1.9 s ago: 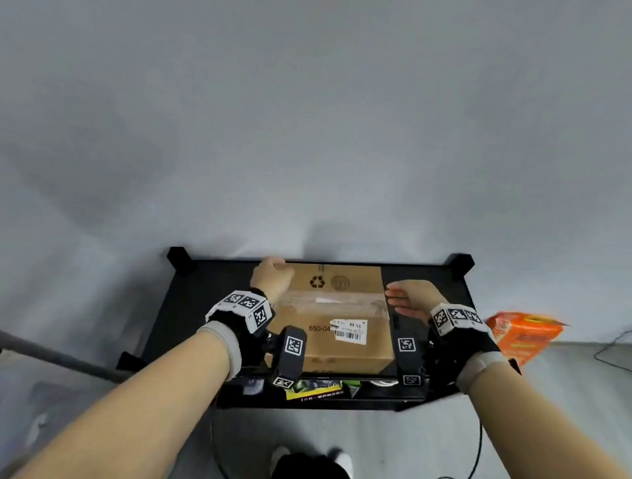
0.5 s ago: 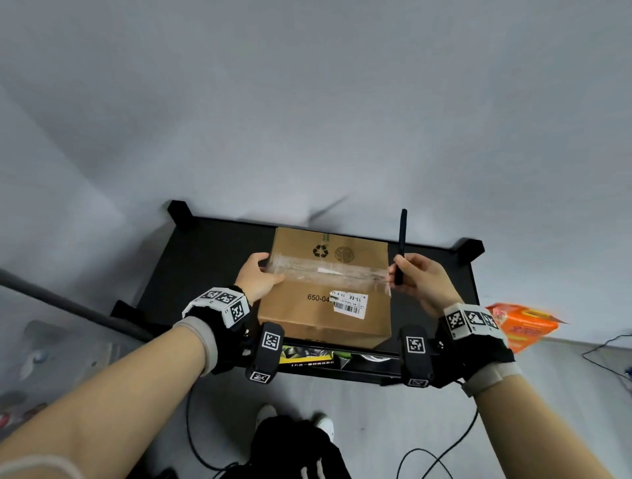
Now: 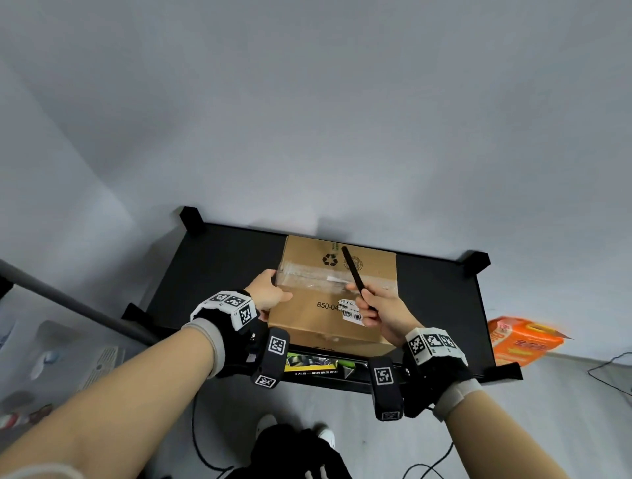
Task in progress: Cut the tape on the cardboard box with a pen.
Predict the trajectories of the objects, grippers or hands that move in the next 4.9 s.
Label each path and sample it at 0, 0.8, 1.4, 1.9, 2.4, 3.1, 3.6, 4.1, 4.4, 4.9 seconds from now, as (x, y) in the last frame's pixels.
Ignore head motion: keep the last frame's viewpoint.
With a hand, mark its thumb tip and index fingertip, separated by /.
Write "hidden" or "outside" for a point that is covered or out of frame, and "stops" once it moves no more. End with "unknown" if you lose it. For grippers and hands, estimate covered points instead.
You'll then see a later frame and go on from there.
black pen: (355, 277) (323, 275) (307, 270) (310, 272) (320, 275) (359, 283) (408, 294) (451, 283) (427, 302) (424, 304)
left hand: (293, 295)/(280, 276) (289, 302)/(281, 291) (288, 302)/(287, 292) (288, 304)/(287, 293) (287, 303)/(284, 292) (311, 292)/(271, 270) (300, 291)/(265, 266) (307, 287)/(297, 240) (361, 335)/(362, 271) (351, 344)/(361, 271)
right hand: (362, 290)/(347, 288) (335, 273)/(330, 276) (319, 265)/(315, 268) (323, 270)/(318, 272) (333, 275)/(329, 281) (372, 284)/(365, 285) (418, 295)/(412, 297) (461, 288)/(453, 304) (436, 308)/(429, 308) (433, 310)/(427, 306)

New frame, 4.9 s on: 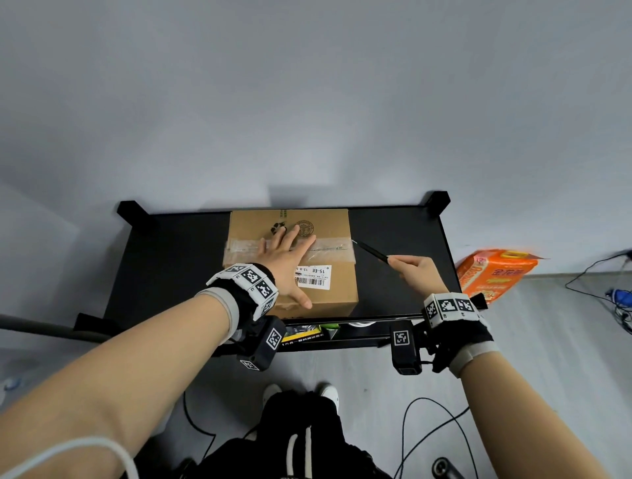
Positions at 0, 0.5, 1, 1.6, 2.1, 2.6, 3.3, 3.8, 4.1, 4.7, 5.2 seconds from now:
black pen: (378, 255) (417, 263) (273, 232) (197, 256) (192, 266) (190, 268) (172, 239) (293, 225) (364, 207) (388, 251) (383, 245)
left hand: (309, 309)/(312, 234) (311, 308)/(312, 235) (286, 237)/(304, 239) (193, 257)/(198, 263) (194, 258)/(195, 265) (189, 263)/(187, 270) (169, 237)/(189, 241) (293, 247)/(303, 211) (285, 222)/(290, 206) (249, 233)/(231, 219) (248, 233)/(230, 219)
right hand: (390, 259)/(385, 256) (427, 272)/(420, 280) (285, 237)/(276, 261) (267, 261)/(262, 267) (279, 263)/(280, 257) (277, 270)/(294, 237) (277, 257)/(291, 237) (289, 230)/(282, 235) (372, 211)/(357, 223) (389, 259)/(378, 248) (387, 255)/(374, 250)

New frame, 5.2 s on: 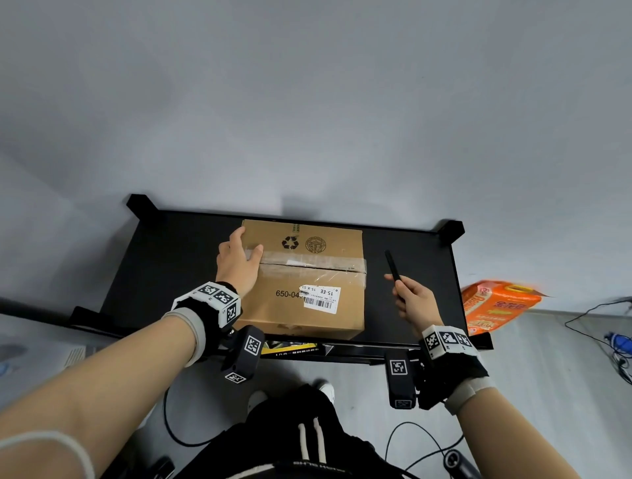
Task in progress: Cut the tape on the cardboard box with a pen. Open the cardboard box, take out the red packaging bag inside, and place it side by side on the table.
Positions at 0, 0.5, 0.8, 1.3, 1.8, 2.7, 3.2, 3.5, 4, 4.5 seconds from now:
brown cardboard box: (301, 278) (301, 278) (301, 278) (302, 276) (301, 276) (298, 276) (294, 282) (292, 292) (293, 297) (296, 290)
black pen: (395, 274) (390, 278) (391, 279) (378, 291) (378, 301) hidden hidden hidden hidden hidden
left hand: (259, 245)/(242, 228) (260, 246)/(242, 227) (259, 245)/(243, 226) (259, 245)/(243, 226) (244, 238)/(234, 234) (242, 267)/(250, 243) (253, 267)/(251, 271) (231, 348)/(238, 329) (266, 264)/(254, 248) (291, 283)/(253, 235)
right hand: (398, 283)/(385, 277) (395, 280)/(386, 270) (394, 291)/(381, 285) (373, 303)/(374, 307) (381, 280)/(375, 289) (349, 275)/(354, 243) (338, 278)/(339, 280) (342, 362)/(343, 344) (335, 355)/(345, 340) (308, 290)/(354, 260)

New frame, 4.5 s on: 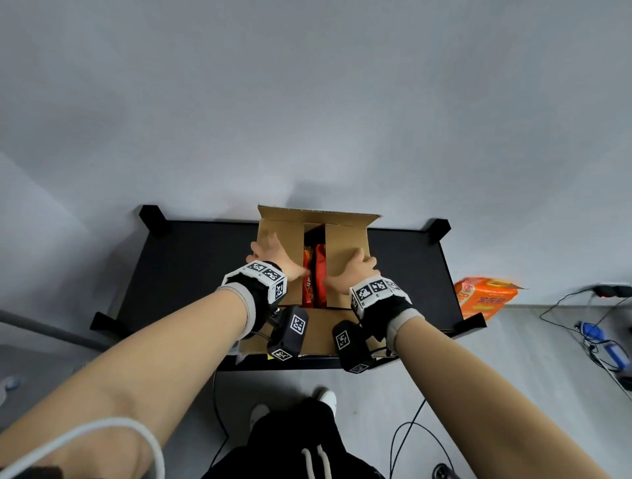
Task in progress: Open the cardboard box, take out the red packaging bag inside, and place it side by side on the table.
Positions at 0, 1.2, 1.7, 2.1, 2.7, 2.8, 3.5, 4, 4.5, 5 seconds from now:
red instant noodle bag: hidden (352, 276) (352, 276) (352, 276) (353, 277) (355, 273) (338, 197) (248, 155) (177, 189) (196, 208)
left hand: (309, 274)/(269, 234) (265, 260)/(255, 259) (247, 272)/(248, 275) (251, 259)/(255, 214) (265, 203)/(257, 209) (266, 206)/(250, 209) (323, 175)/(314, 156) (235, 129)/(229, 112) (164, 180)/(160, 170) (179, 204)/(180, 194)
right hand: (324, 280)/(361, 252) (364, 272)/(373, 273) (362, 275)/(360, 279) (352, 262)/(365, 261) (345, 281)/(360, 277) (348, 272)/(363, 271) (357, 185)/(382, 194) (317, 163)/(329, 196) (317, 269)/(330, 276) (313, 279)/(323, 279)

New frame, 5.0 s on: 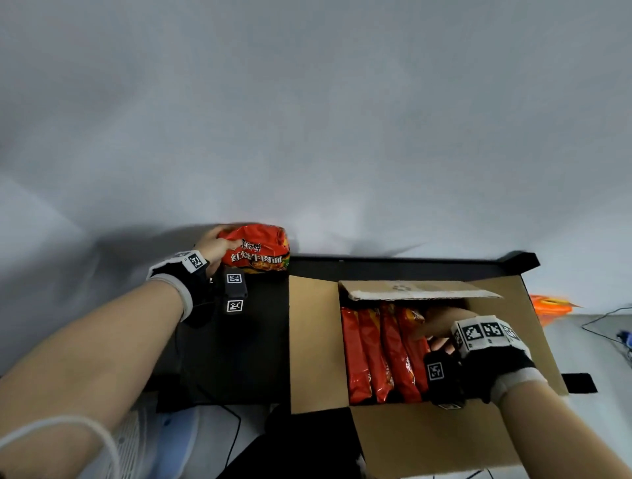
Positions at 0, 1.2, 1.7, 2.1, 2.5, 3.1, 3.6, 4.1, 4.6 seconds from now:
red instant noodle bag: (256, 247) (232, 250) stops
red instant noodle bag: (416, 351) (437, 336) (496, 326) (433, 213) (333, 223) (305, 257) (308, 252) (318, 251) (318, 251)
left hand: (241, 246)/(238, 232) (216, 214)/(225, 201) (444, 258)/(447, 254) (414, 199)/(403, 166) (304, 303)/(297, 294) (295, 309)/(301, 302) (293, 308)/(299, 305) (356, 275)/(332, 278) (344, 264)/(344, 275)
right hand: (409, 346)/(420, 344) (426, 337)/(430, 319) (509, 315)/(491, 291) (452, 204)/(441, 176) (344, 217)/(329, 195) (322, 244)/(315, 239) (318, 220)/(317, 219) (400, 326)/(413, 348) (386, 357)/(401, 345)

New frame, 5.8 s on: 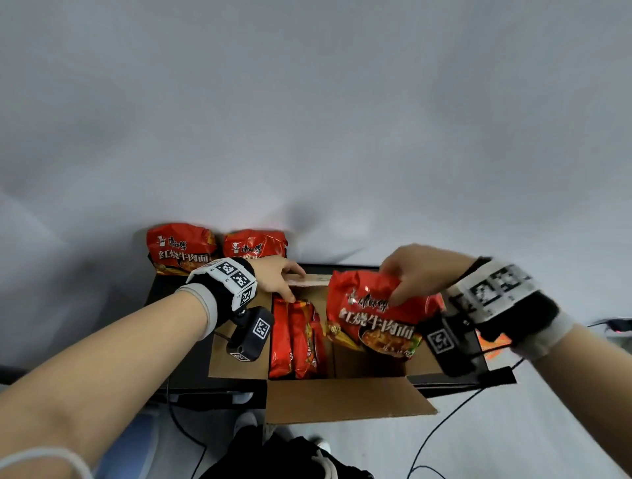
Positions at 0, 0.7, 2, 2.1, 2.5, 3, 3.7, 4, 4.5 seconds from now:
red instant noodle bag: (380, 313) (332, 243) (318, 258) (317, 256) (324, 246) stops
red instant noodle bag: (307, 340) (307, 340) (307, 340) (307, 340) (307, 340) (307, 340) (337, 326) (341, 327) (417, 203)
left hand: (294, 301)/(303, 274) (295, 302)/(307, 279) (292, 310)/(307, 281) (292, 310)/(307, 281) (293, 297)/(307, 279) (296, 264)/(304, 261) (287, 268)/(298, 263) (281, 269)/(303, 260) (302, 297)/(325, 278)
right hand: (387, 304)/(380, 291) (342, 236)/(354, 236) (330, 242)/(328, 235) (332, 238)/(329, 233) (323, 207)/(329, 217) (311, 323)/(321, 331) (343, 330)/(351, 318) (351, 322)/(350, 305) (436, 206)/(431, 188)

